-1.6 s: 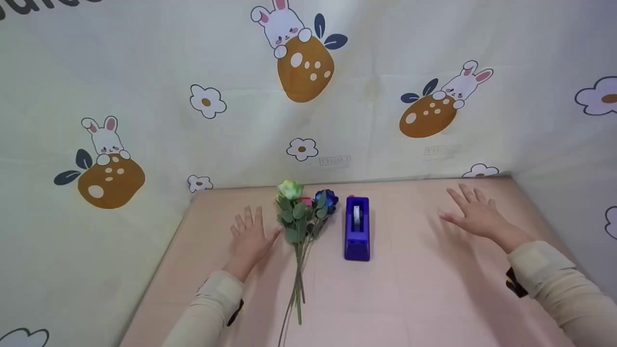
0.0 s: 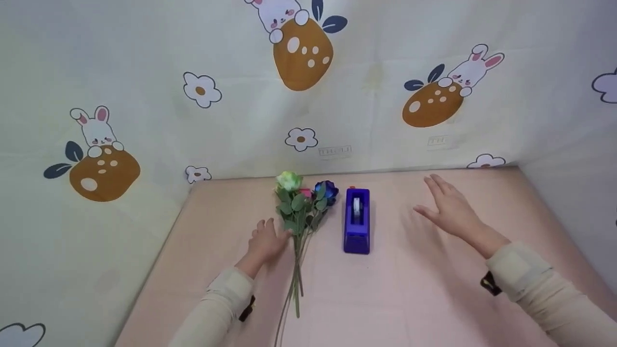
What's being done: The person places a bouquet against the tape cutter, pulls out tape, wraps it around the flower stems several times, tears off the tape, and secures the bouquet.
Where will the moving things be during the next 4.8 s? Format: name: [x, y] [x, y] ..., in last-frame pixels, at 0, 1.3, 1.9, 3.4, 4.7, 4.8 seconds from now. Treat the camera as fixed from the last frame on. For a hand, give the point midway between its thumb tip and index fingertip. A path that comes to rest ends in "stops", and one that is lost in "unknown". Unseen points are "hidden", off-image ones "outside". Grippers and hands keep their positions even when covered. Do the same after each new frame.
bouquet of artificial roses: [301, 216] [299, 215] [316, 203] [319, 275] [328, 269] [328, 269]
left hand: [276, 227] [251, 239] [279, 235] [338, 251] [344, 236] [344, 236]
right hand: [414, 194] [300, 246] [351, 235] unknown

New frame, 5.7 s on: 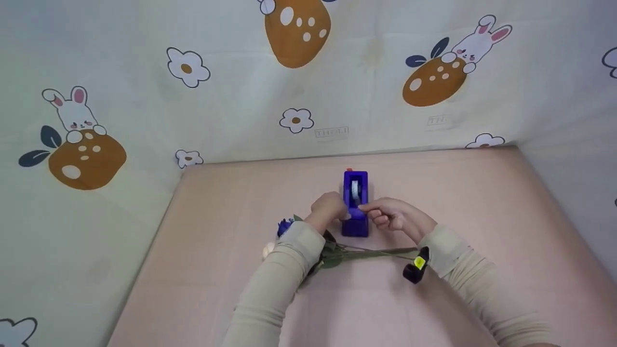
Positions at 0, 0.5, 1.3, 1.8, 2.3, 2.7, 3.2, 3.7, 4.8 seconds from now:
bouquet of artificial roses: [328, 254] [328, 254] [328, 254] [328, 254] [327, 253] [327, 252] [328, 248] [328, 248] [316, 242]
left hand: [340, 217] [340, 216] [341, 218] [341, 217] [342, 216] [341, 216] [341, 217] [342, 215] [335, 205]
right hand: [360, 213] [374, 264] [378, 286] [373, 251] [375, 259] [386, 258] [375, 254] [374, 253] [368, 253]

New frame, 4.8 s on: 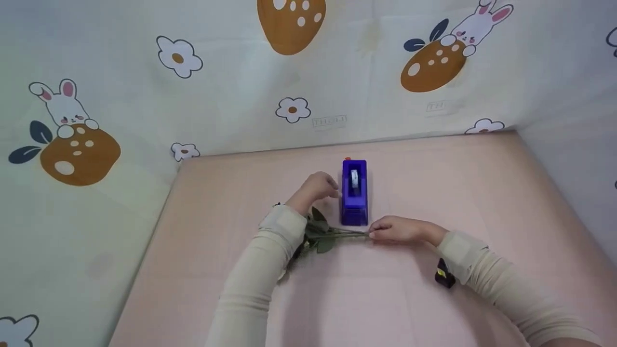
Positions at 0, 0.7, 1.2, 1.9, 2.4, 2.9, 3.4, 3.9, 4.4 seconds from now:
bouquet of artificial roses: [316, 232] [309, 217] [306, 205] [300, 208] [301, 201] [301, 193] [301, 196] [303, 200] [304, 203]
left hand: [334, 195] [256, 195] unknown
right hand: [368, 241] [371, 235] [368, 229] [362, 234] [360, 241] [363, 231] [367, 227] [367, 225] [362, 239]

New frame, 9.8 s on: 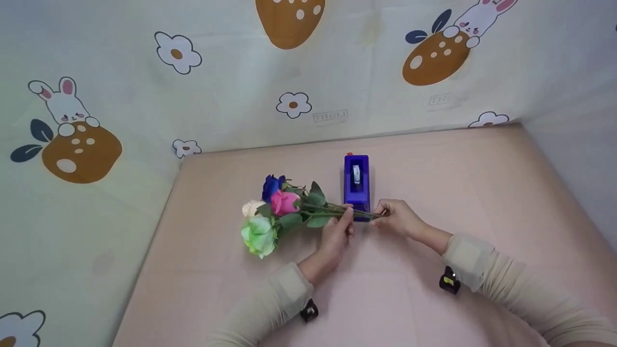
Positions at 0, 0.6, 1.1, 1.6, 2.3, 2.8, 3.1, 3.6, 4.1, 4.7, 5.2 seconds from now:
bouquet of artificial roses: [305, 210] [306, 204] [307, 207] [304, 206] [306, 211] [288, 216] [294, 223] [298, 224] [300, 214] [302, 209] [302, 215]
left hand: [349, 212] [351, 214] [354, 210] [352, 207] [350, 212] [349, 215] [348, 219] [345, 219] [337, 214] stops
right hand: [369, 224] [370, 221] [371, 215] [370, 212] [374, 213] [362, 222] [362, 229] [362, 228] [363, 230] [367, 226] [367, 225]

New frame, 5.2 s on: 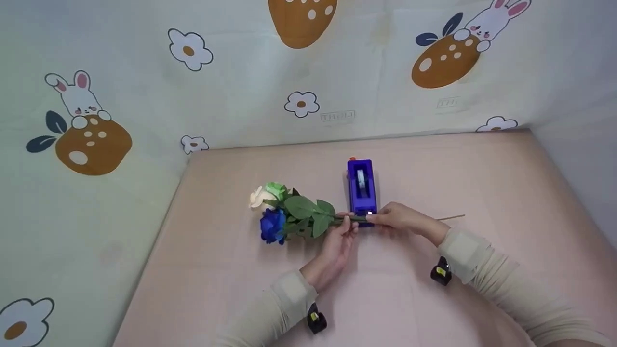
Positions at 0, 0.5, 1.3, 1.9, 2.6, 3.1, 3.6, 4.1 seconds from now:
bouquet of artificial roses: [307, 214] [307, 211] [307, 210] [304, 216] [302, 214] [313, 207] [313, 170] [319, 144]
left hand: [345, 217] [364, 218] [361, 208] [362, 208] [360, 203] [258, 153] [267, 178] [362, 182]
right hand: [371, 226] [370, 228] [371, 229] [373, 238] [372, 240] [384, 231] [386, 210] [377, 200]

